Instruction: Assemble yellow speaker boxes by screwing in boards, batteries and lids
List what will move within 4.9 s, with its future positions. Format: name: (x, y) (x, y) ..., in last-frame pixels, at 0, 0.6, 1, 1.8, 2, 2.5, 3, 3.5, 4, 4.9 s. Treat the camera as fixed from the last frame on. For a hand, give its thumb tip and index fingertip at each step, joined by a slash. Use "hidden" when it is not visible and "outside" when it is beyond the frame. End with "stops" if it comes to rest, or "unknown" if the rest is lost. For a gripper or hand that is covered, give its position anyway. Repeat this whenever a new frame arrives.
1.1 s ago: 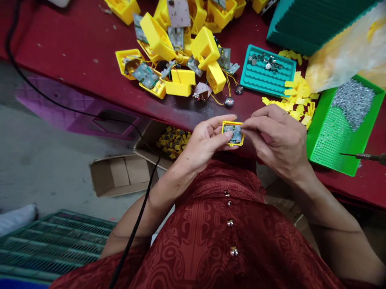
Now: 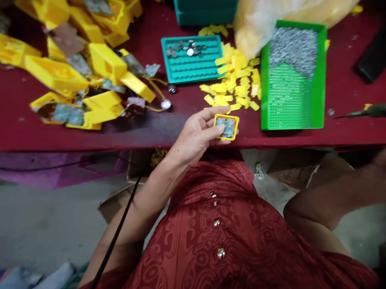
yellow speaker box with circuit board: (226, 127) (232, 122) (233, 119) (231, 119) (229, 120) (230, 120) (271, 130) (283, 122) (279, 117) (239, 131)
grey electric screwdriver: (376, 111) outside outside outside outside (383, 75) outside outside outside outside
left hand: (230, 129)/(228, 112) (246, 120)/(233, 108) (246, 117)/(234, 106) (244, 118)/(231, 106) (241, 119)/(230, 106) (241, 118)/(230, 106) (265, 130)/(286, 121) (276, 124)/(299, 122) (276, 120)/(292, 122) (251, 130)/(240, 119)

